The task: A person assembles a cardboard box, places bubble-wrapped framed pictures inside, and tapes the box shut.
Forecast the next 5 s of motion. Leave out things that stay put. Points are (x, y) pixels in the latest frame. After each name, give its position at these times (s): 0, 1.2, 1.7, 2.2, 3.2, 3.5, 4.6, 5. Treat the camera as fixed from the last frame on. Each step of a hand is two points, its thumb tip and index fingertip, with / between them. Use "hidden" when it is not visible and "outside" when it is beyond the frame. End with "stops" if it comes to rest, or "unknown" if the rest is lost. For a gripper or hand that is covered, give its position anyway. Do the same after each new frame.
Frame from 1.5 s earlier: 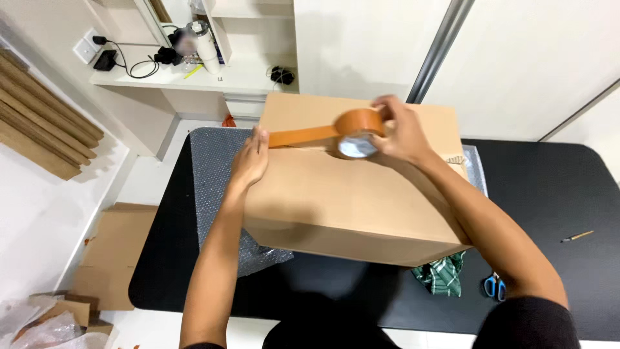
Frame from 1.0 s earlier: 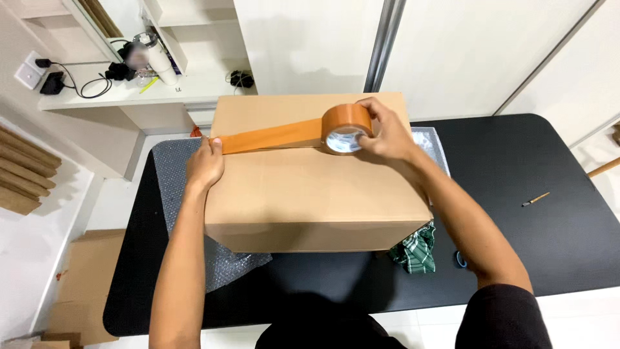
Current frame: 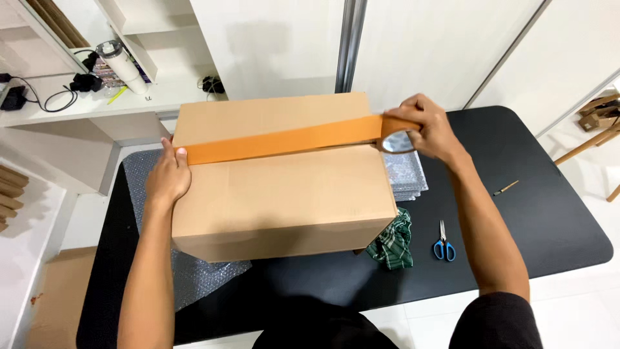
orange packing tape roll: (398, 134) (405, 146) (384, 166) (387, 170) (391, 171) (387, 169) (387, 164) (399, 163)
blue-handled scissors: (444, 243) (444, 243) (444, 243) (444, 243) (444, 243) (444, 243) (457, 212) (441, 181)
left hand: (180, 150)/(164, 141) (392, 163)/(382, 134) (388, 168)/(378, 143) (385, 172)/(375, 138) (416, 165)/(401, 169) (407, 166)/(400, 166) (406, 164)/(402, 160) (384, 211)/(385, 188)
right hand: (407, 124)/(388, 112) (405, 149)/(419, 120) (395, 171)/(386, 150) (400, 170)/(400, 149) (396, 176)/(403, 152) (431, 225)/(437, 221) (453, 215)/(422, 227) (422, 178)/(396, 203)

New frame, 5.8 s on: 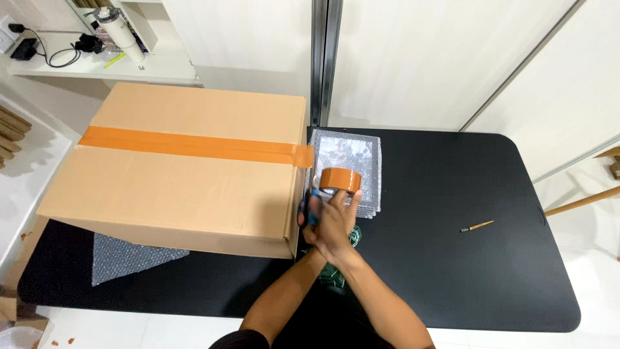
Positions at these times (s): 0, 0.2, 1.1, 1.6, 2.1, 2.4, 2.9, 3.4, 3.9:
cardboard box: (184, 167) (184, 167) (184, 167) (184, 167) (184, 167) (184, 167) (184, 167) (184, 167) (212, 163)
orange packing tape roll: (340, 181) (347, 192) (379, 209) (380, 218) (377, 246) (373, 248) (366, 252) (358, 256) (358, 256)
blue-handled scissors: (310, 204) (357, 225) (413, 313) (383, 268) stops
left hand: (303, 224)/(362, 197) (361, 199)/(355, 206) (383, 209)/(383, 220) (378, 215)/(367, 229) (375, 208)/(374, 190) (364, 197)/(364, 183) (301, 180)/(304, 145) (307, 176)/(301, 141) (119, 191)/(113, 184)
right hand: (322, 196)/(313, 206) (363, 218)/(355, 227) (382, 286)/(404, 271) (382, 214)/(378, 214) (362, 245)/(365, 246) (352, 236)/(361, 236) (306, 147)/(309, 157) (310, 156)/(319, 148) (316, 206)/(307, 199)

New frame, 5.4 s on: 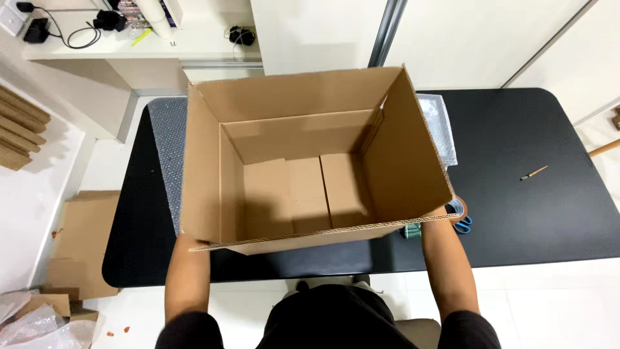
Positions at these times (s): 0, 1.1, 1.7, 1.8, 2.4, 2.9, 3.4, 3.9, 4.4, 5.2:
cardboard box: (310, 160) (310, 158) (307, 153) (309, 151) (306, 158) (309, 163) (304, 164) (314, 163) (308, 169) (287, 162)
left hand: (168, 160)/(198, 145) (164, 199)/(155, 184) (235, 176)/(219, 165) (228, 193)/(217, 164) (268, 232)/(268, 215) (352, 233)/(343, 227) (343, 219)/(339, 217) (323, 200)/(300, 184) (227, 178)/(218, 165) (413, 167)/(404, 155)
right hand: (458, 163)/(434, 135) (476, 177)/(477, 159) (399, 168)/(411, 157) (416, 175)/(423, 148) (376, 217)/(380, 196) (310, 116)/(303, 96) (304, 107)/(299, 104) (379, 166)/(402, 135) (390, 174)/(399, 146) (449, 164)/(449, 159)

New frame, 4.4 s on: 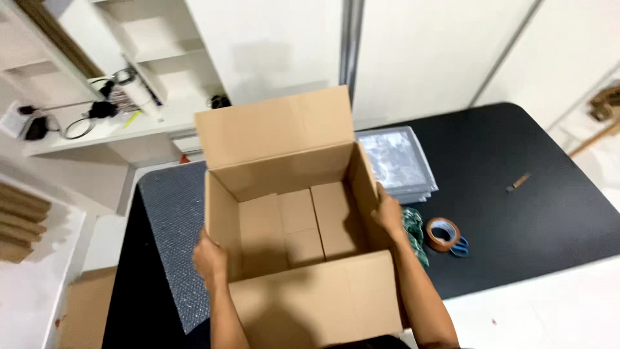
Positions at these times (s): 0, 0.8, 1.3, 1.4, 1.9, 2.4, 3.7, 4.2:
cardboard box: (295, 218) (278, 215) (282, 209) stops
bubble-wrapped grey-toned framed picture: (395, 160) (395, 160) (400, 165) (403, 166) (418, 166) (477, 145) (268, 216) (257, 228)
left hand: (214, 243)/(205, 231) (395, 201)/(384, 190) (402, 183)/(384, 177) (404, 179)/(381, 174) (410, 167)/(384, 164) (433, 139)/(423, 136) (233, 248)/(220, 238) (252, 254)/(248, 243)
right hand: (375, 211)/(378, 182) (431, 190)/(431, 185) (428, 187)/(436, 185) (432, 187)/(440, 187) (446, 182)/(445, 185) (520, 163)/(518, 164) (298, 186)/(297, 184) (282, 199)/(285, 198)

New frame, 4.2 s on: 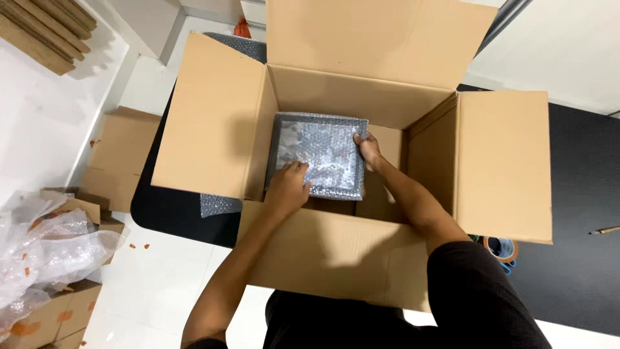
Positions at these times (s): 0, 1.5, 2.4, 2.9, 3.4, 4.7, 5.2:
bubble-wrapped grey-toned framed picture: (319, 156) (348, 144) (340, 149) (324, 165) (319, 163) (299, 161) (299, 161)
bubble-wrapped multicolour framed picture: (502, 140) (502, 140) (502, 140) (502, 140) (502, 140) (483, 150) (521, 176)
left hand: (309, 186)/(308, 171) (309, 149)/(289, 150) (319, 145)/(315, 117) (311, 191)/(317, 174) (312, 187)/(315, 173) (495, 154)/(459, 143) (522, 160)/(491, 140)
right hand: (352, 133)/(354, 131) (396, 114)/(396, 123) (366, 159)/(364, 160) (352, 169)/(352, 169) (406, 144)/(414, 136) (516, 177)/(524, 177) (560, 191)/(549, 195)

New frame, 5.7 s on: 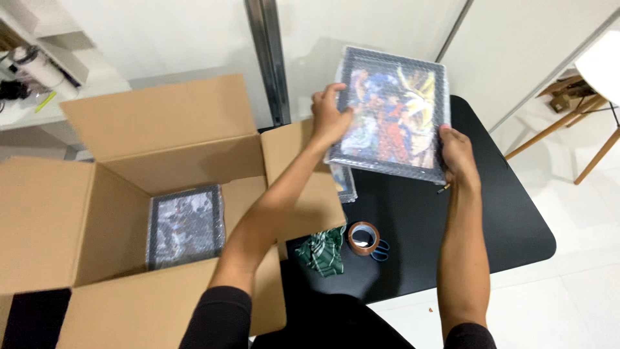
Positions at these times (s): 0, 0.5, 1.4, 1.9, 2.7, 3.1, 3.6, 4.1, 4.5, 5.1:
cardboard box: (176, 208) (176, 208) (176, 208) (170, 208) (110, 236) (112, 223) stops
bubble-wrapped multicolour framed picture: (391, 114) (220, 183) (174, 225) stops
bubble-wrapped blue and yellow framed picture: (341, 180) (341, 180) (341, 180) (341, 180) (341, 180) (292, 160) (303, 168) (338, 120) (263, 113) (98, 209)
left hand: (348, 114)/(342, 91) (176, 193)/(157, 173) (183, 207)/(185, 195) (93, 227)/(87, 215) (197, 160)/(201, 150) (286, 156)/(278, 151) (285, 173)/(271, 166) (307, 131)/(298, 117) (214, 137)/(201, 126) (36, 247)/(9, 233)
right hand: (436, 125)/(432, 130) (253, 186)/(274, 166) (263, 164)/(272, 149) (261, 170)/(265, 155) (231, 152)/(237, 141) (311, 153)/(317, 147) (330, 167)/(340, 163) (368, 118)/(378, 113) (297, 108)/(310, 102) (133, 204)/(151, 191)

